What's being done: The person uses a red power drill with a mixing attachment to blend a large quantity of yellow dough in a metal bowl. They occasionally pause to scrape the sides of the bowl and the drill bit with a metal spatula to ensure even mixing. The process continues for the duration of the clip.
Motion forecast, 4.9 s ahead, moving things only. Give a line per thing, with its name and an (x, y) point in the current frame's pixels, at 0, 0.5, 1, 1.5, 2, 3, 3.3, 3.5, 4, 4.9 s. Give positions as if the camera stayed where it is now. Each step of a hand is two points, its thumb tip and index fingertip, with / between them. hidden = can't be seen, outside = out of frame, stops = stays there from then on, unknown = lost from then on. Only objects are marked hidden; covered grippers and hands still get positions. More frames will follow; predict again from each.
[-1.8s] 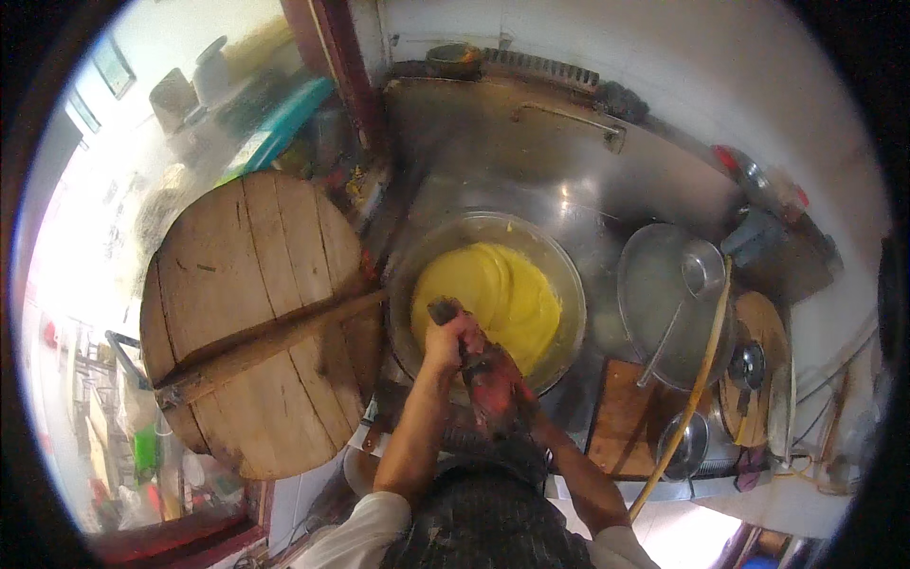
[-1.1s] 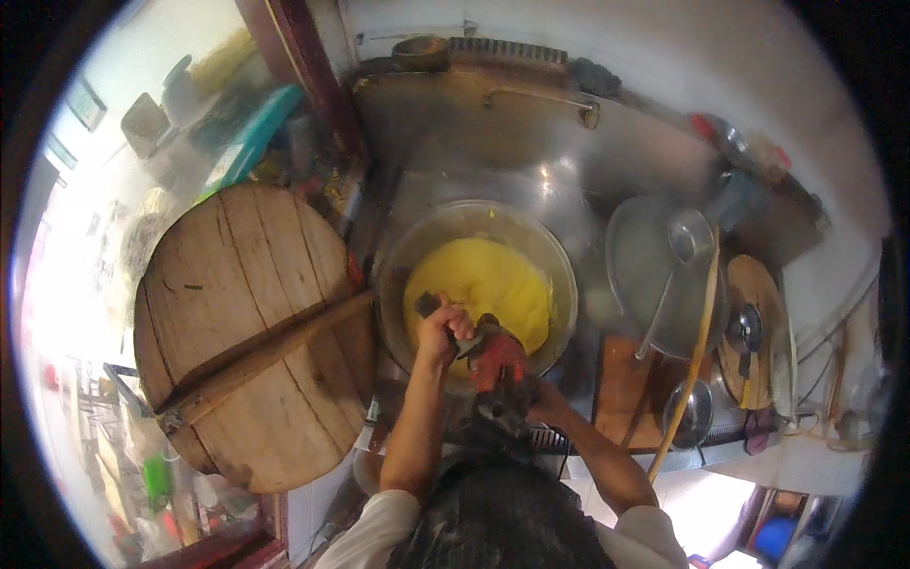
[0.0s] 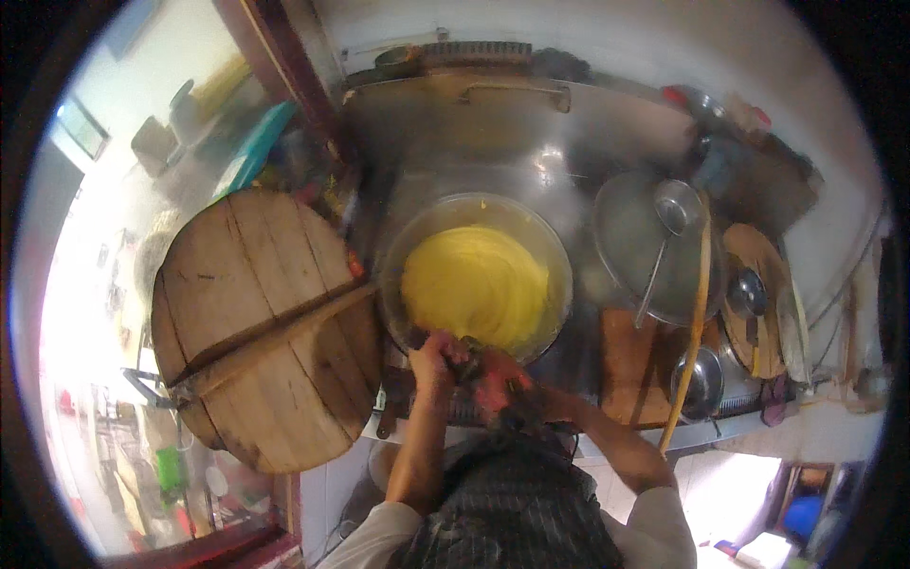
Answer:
red power drill with mixing attachment: (503, 388) (542, 399) (508, 371) (499, 383) (484, 333) (483, 372) (522, 395) (514, 387) (497, 325) (494, 375)
left hand: (448, 335)/(440, 339) (504, 337)/(491, 335) (458, 312)/(447, 314) (445, 329)/(434, 328) (428, 284)/(420, 282) (417, 318)/(411, 325) (484, 332)/(474, 334) (475, 321)/(465, 321) (450, 272)/(442, 272) (431, 320)/(423, 327)
right hand: (534, 427)/(526, 413) (535, 423)/(528, 411) (525, 384)/(517, 380) (521, 420)/(515, 407) (509, 377)/(506, 338) (526, 416)/(505, 392) (521, 416)/(512, 395) (508, 405)/(502, 383) (517, 369)/(514, 341) (520, 409)/(505, 390)

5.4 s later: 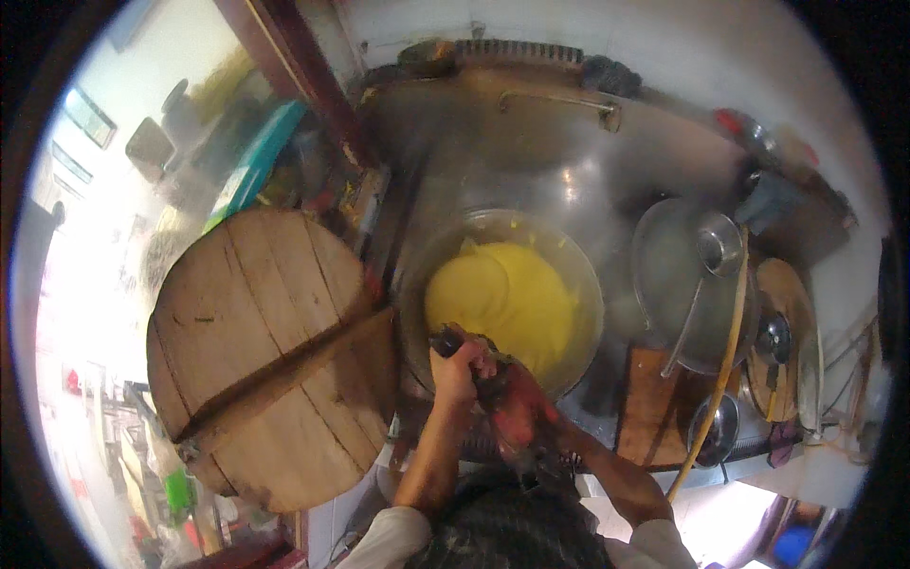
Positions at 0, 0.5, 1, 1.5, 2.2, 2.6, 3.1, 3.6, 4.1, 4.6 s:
red power drill with mixing attachment: (519, 407) (527, 385) (485, 421) (559, 453) (521, 374) (513, 407) (505, 430) (549, 454) (526, 440) (499, 376)
left hand: (479, 346)/(467, 343) (475, 330)/(464, 332) (402, 365)/(395, 375) (536, 389)/(524, 389) (470, 318)/(460, 316) (439, 349)/(434, 349) (420, 382)/(417, 391) (493, 403)/(477, 403) (447, 390)/(437, 394) (436, 322)/(427, 322)
right hand: (525, 435)/(518, 412) (541, 433)/(543, 409) (540, 471)/(522, 454) (541, 459)/(532, 436) (542, 390)/(529, 380) (550, 465)/(547, 444) (551, 468)/(530, 444) (559, 471)/(553, 446) (559, 471)/(546, 447) (525, 413)/(520, 380)

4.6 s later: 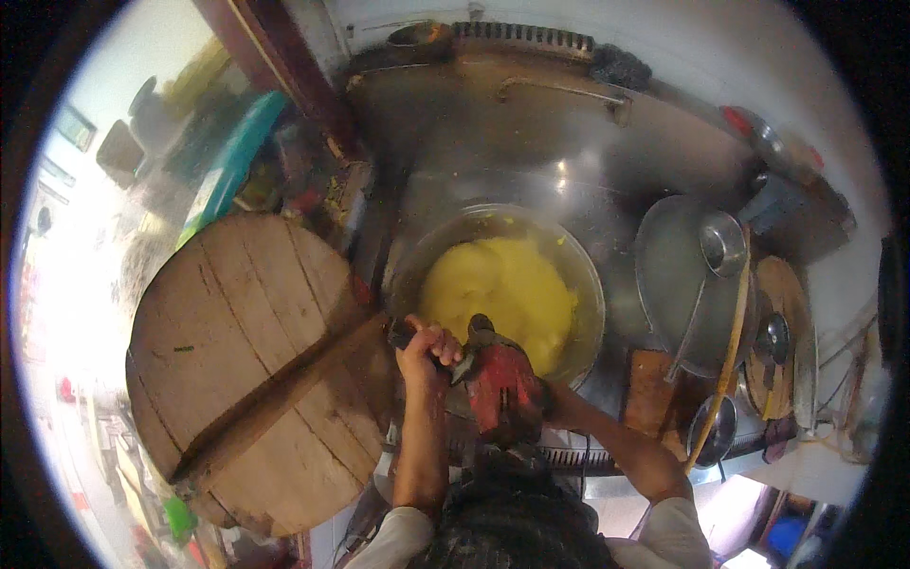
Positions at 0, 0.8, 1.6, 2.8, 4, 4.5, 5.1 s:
red power drill with mixing attachment: (502, 387) (527, 357) (589, 354) (600, 350) (601, 367) stops
metal spatula: hidden hidden (409, 422) hidden (556, 280) (546, 262) (536, 245)
left hand: (436, 333)/(426, 334) (508, 242)/(498, 234) (413, 444)/(400, 420) (411, 320)/(402, 315) (524, 278)/(534, 274) (414, 295)/(414, 289) (518, 250)/(523, 247)
right hand: (528, 422)/(521, 387) (514, 443)/(512, 432) (564, 430)/(553, 412) (584, 428)/(568, 409) (583, 439)/(565, 427) stops

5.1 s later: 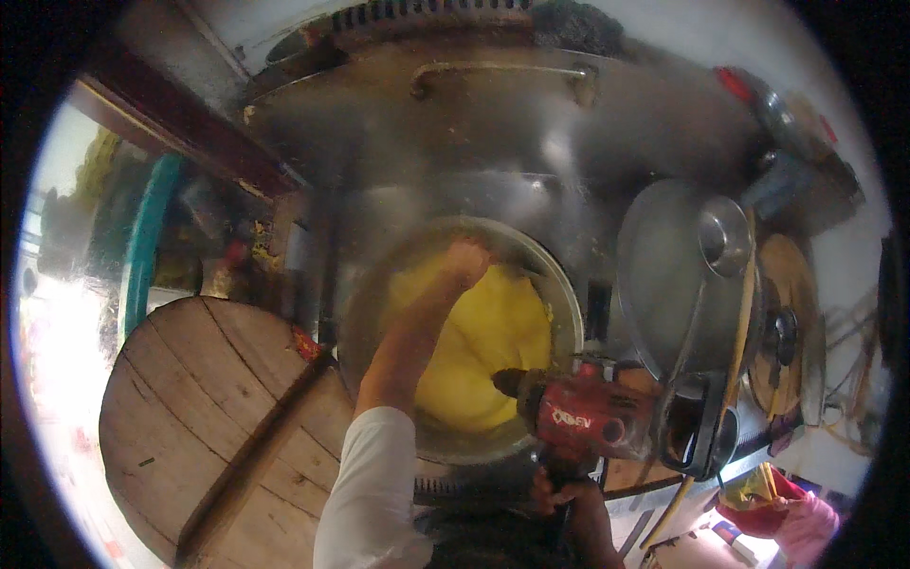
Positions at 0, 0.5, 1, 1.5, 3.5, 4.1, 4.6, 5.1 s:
red power drill with mixing attachment: (590, 415) (583, 417) (554, 431) (509, 429) (488, 438) (465, 507) (515, 505) (516, 492)
metal spatula: (500, 256) (413, 337) (375, 457) hidden hidden hidden hidden hidden
left hand: (481, 262)/(487, 257) (379, 383)/(376, 362) (379, 482)/(377, 467) (402, 477)/(401, 461) (406, 400)/(396, 395) (363, 451)/(358, 450) (439, 486)/(428, 486) (442, 458)/(430, 461)
right hand: (566, 498)/(546, 480) (560, 501)/(547, 480) (546, 514)/(538, 490) (498, 520)/(494, 510) (506, 469)/(504, 431) (521, 539)/(525, 528) (536, 511)/(525, 489) (538, 495)/(522, 470)

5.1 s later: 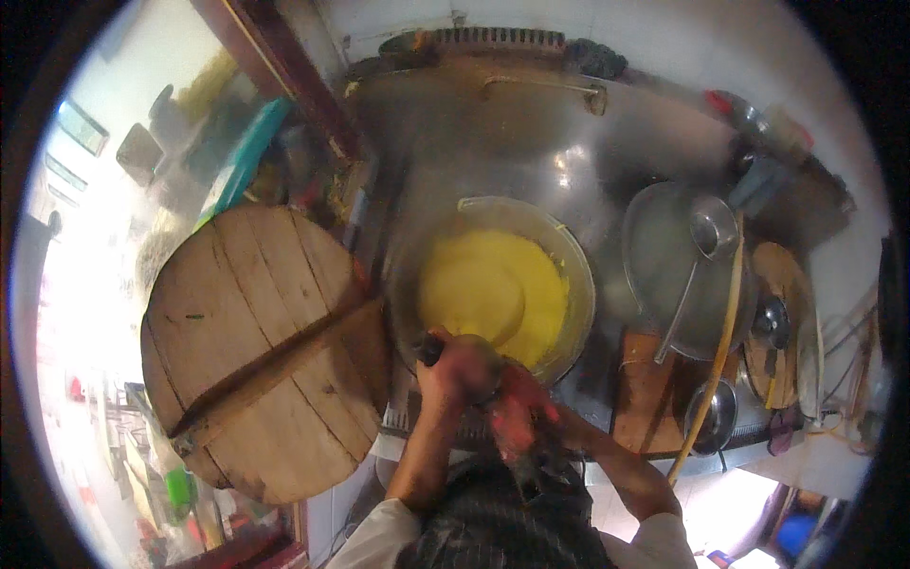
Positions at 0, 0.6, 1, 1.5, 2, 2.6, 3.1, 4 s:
red power drill with mixing attachment: (519, 413) (516, 382) (463, 426) (538, 447) (501, 371) (482, 408) (508, 409) (529, 370)
left hand: (461, 346)/(451, 348) (444, 314)/(448, 329) (370, 361)/(367, 368) (477, 394)/(464, 394) (436, 316)/(426, 316) (406, 344)/(398, 345) (426, 359)/(418, 366) (475, 306)/(464, 305)
right hand: (538, 434)/(526, 412) (530, 428)/(533, 402) (514, 473)/(506, 458) (550, 454)/(545, 441) (522, 391)/(516, 372) (519, 460)/(513, 434) (540, 446)/(527, 424) (544, 402)/(542, 379)

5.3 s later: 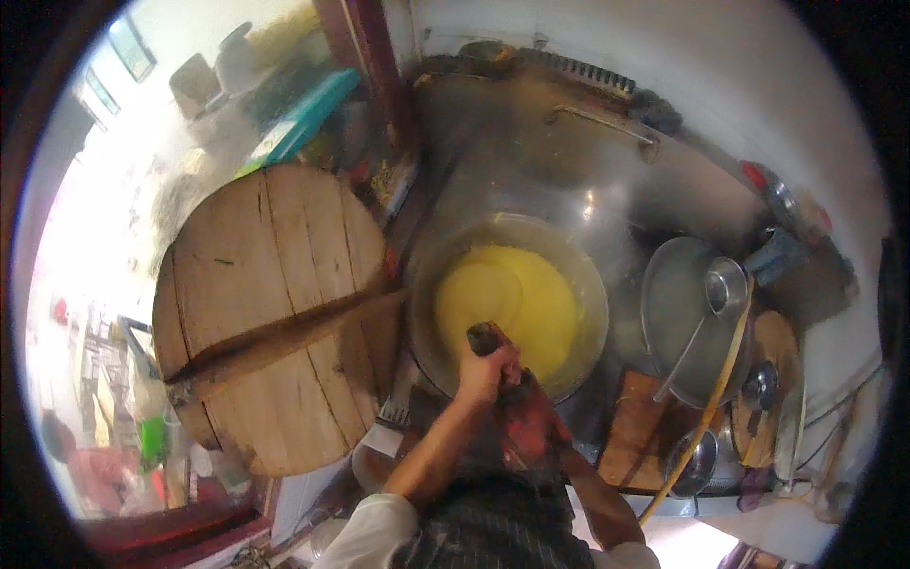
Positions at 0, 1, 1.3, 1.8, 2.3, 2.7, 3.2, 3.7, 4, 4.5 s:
red power drill with mixing attachment: (528, 422) (515, 349) (561, 351) (589, 339) (591, 324) (564, 311) (571, 303) (592, 319) (601, 332) (604, 350)
metal spatula: (419, 413) (419, 413) (419, 413) (416, 418) hidden hidden hidden (472, 345) (469, 285) (464, 207)
left hand: (514, 352)/(501, 349) (515, 233)/(507, 240) (439, 398)/(444, 373) (404, 444)/(404, 423) (434, 347)/(434, 337) (510, 402)/(513, 392) (562, 342)/(560, 332) (430, 376)/(433, 367) (422, 368)/(419, 353) (444, 236)/(443, 234)
right hand: (515, 435)/(513, 414) (501, 437)/(500, 422) (528, 421)/(523, 406) (564, 405)/(553, 389) (568, 396)/(555, 380) (532, 374)/(531, 376) (536, 368)/(530, 363) (562, 388)/(554, 375) (576, 409)/(564, 389) (587, 427)/(570, 406)

